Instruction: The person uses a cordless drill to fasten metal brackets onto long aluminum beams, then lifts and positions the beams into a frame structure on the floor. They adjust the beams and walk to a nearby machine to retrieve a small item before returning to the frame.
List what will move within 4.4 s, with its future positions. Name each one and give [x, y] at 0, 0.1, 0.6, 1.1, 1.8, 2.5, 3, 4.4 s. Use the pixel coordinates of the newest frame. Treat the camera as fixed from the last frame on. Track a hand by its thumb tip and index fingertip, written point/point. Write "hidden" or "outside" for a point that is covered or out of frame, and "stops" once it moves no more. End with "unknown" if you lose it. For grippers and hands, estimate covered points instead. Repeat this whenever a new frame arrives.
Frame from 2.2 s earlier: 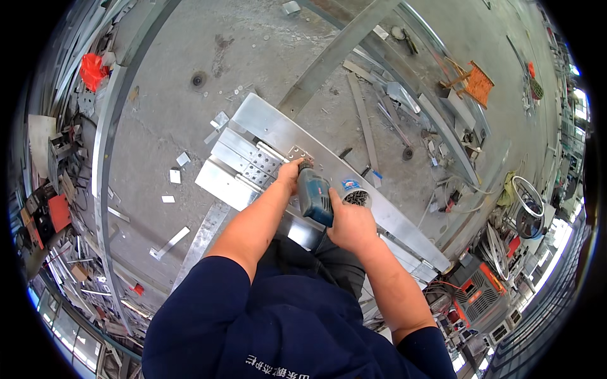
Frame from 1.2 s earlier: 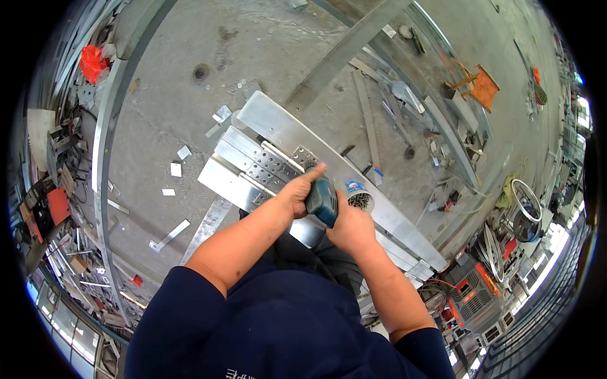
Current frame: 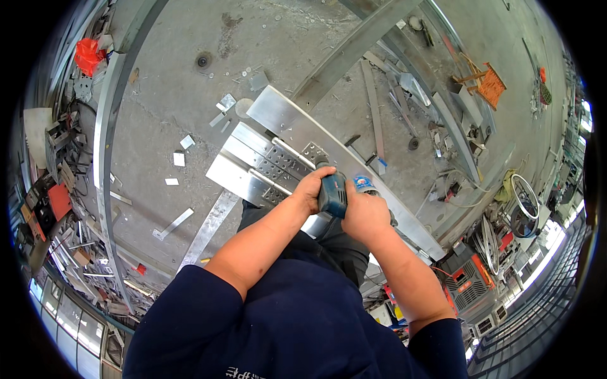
blue and gray electric drill: [332, 192] [333, 193] [334, 193] [333, 193] [334, 192] [341, 189] [337, 179] [401, 260]
left hand: [334, 167]/[337, 175] [335, 166]/[339, 175] [335, 167]/[341, 176] [334, 167]/[340, 176] [335, 165]/[341, 174] [340, 160]/[342, 169] [240, 139]/[234, 133] [322, 198]/[319, 187]
right hand: [351, 218]/[352, 184] [353, 218]/[353, 184] [353, 218]/[353, 185] [354, 215]/[354, 185] [356, 214]/[355, 184] [355, 209]/[356, 180] [353, 205]/[354, 177] [390, 275]/[393, 271]

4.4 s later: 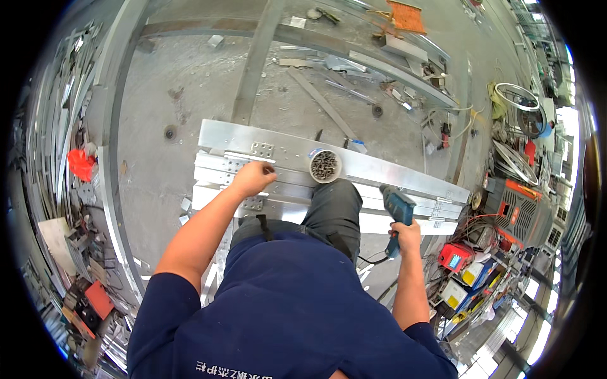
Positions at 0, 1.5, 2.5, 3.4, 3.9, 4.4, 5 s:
blue and gray electric drill: [397, 206] [403, 232] [352, 255] [320, 248] [318, 238] [314, 230] [329, 245]
left hand: [275, 178]/[271, 172] [283, 208]/[279, 208] [270, 199]/[275, 198] [244, 177]/[232, 191] [233, 193]/[239, 193] [234, 200]/[236, 203] [229, 174]/[235, 179]
right hand: [394, 226]/[397, 221] [398, 250]/[395, 249] [366, 294]/[362, 269] [340, 286]/[338, 261] [334, 277]/[335, 258] [326, 265]/[323, 243] [347, 288]/[343, 265]

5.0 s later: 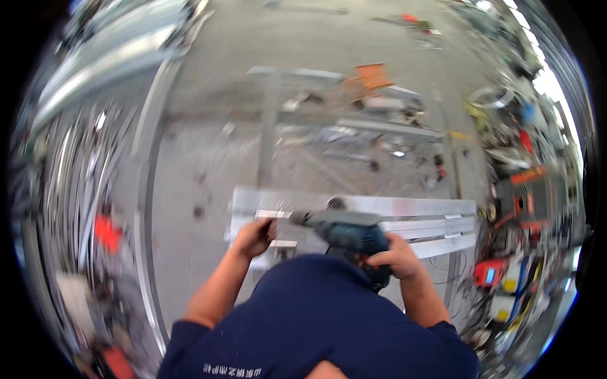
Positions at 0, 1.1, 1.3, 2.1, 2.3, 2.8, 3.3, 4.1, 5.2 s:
blue and gray electric drill: [348, 233] [339, 229] [325, 227] [308, 221] [306, 220] [301, 213] [301, 213] stops
left hand: [266, 217]/[271, 220] [281, 209]/[289, 212] [292, 215]/[298, 216] [287, 215]/[292, 212] [287, 214]/[292, 211] [287, 205]/[296, 214] [287, 202]/[298, 207] [288, 205]/[299, 208] [285, 206]/[295, 207]
right hand: [372, 263]/[363, 249] [366, 260]/[357, 236] [349, 249]/[343, 222] [323, 220]/[303, 205] [321, 220]/[303, 203] [317, 216]/[305, 200] [317, 214]/[302, 199] [312, 211]/[299, 198] [309, 206]/[298, 199]

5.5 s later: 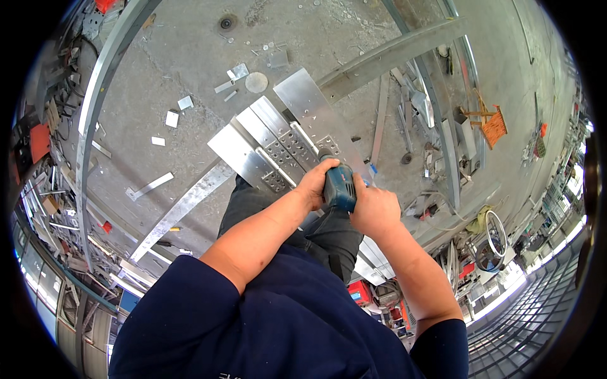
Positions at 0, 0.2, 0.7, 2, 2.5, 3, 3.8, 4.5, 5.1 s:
blue and gray electric drill: [340, 187] [338, 186] [339, 187] [360, 251] [366, 264] [358, 266] [369, 288] [361, 310] [361, 303]
small metal screw: hidden hidden hidden hidden hidden hidden [338, 208] [348, 232] [350, 231]
left hand: [337, 159]/[344, 170] [336, 159]/[345, 170] [337, 159]/[344, 169] [306, 150]/[300, 145] [308, 118]/[305, 112] [323, 126]/[313, 121] [338, 201]/[344, 201] [355, 221]/[355, 216] [354, 222]/[353, 225]
right hand: [358, 211]/[360, 178] [358, 211]/[360, 178] [359, 210]/[359, 176] [355, 280]/[363, 261] [358, 291]/[362, 281] [352, 292]/[356, 281] [353, 321]/[362, 304] [342, 340]/[354, 322] [343, 332]/[356, 316]

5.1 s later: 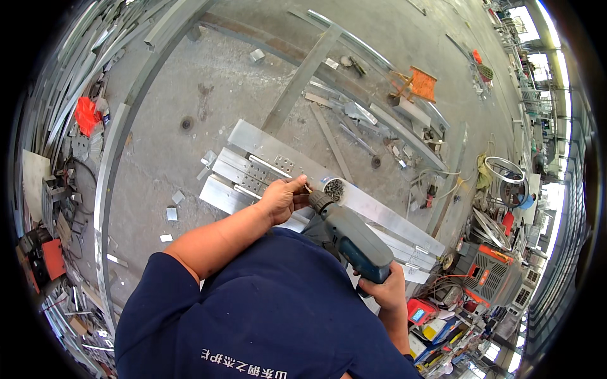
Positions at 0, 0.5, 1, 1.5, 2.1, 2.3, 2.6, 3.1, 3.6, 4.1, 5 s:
blue and gray electric drill: [356, 241] [323, 209] [306, 179] [305, 179] [303, 170] stops
left hand: [303, 178]/[306, 182] [297, 187]/[301, 188] [284, 162]/[290, 163] [283, 166]/[291, 167] [295, 152]/[300, 158] [294, 153]/[300, 159] stops
right hand: [360, 280]/[363, 258] [341, 234]/[341, 205] [324, 189]/[316, 164] [320, 187]/[312, 163] [319, 180]/[313, 158] [321, 179]/[313, 158] [322, 181]/[313, 158] [323, 182]/[312, 158] [322, 180]/[311, 158] [321, 175]/[311, 156] [319, 171]/[309, 154]

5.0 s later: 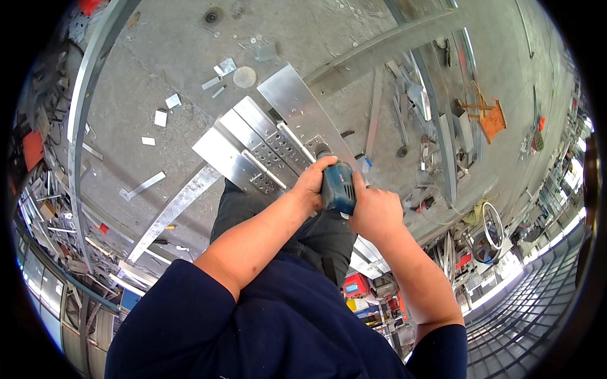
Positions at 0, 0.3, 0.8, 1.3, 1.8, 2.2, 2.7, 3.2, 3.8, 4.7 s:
blue and gray electric drill: [338, 186] [333, 183] [335, 177] [329, 179] [366, 275] [242, 291] [179, 287] [181, 266] [237, 277] [236, 268]
left hand: [335, 157]/[340, 166] [332, 154]/[340, 164] [329, 147]/[315, 163] [132, 190]/[132, 189] [174, 150]/[170, 158] [156, 177]/[151, 180] [307, 130]/[299, 126] [256, 177]/[257, 168] [248, 216]/[245, 209] [243, 223]/[242, 210]
right hand: [361, 211]/[361, 176] [359, 206]/[355, 169] [353, 208]/[357, 174] [342, 209]/[346, 191] [347, 291]/[354, 281] [240, 301]/[238, 301] [180, 292]/[179, 290] [183, 267]/[185, 265] [230, 280]/[230, 278] [228, 273]/[226, 273]

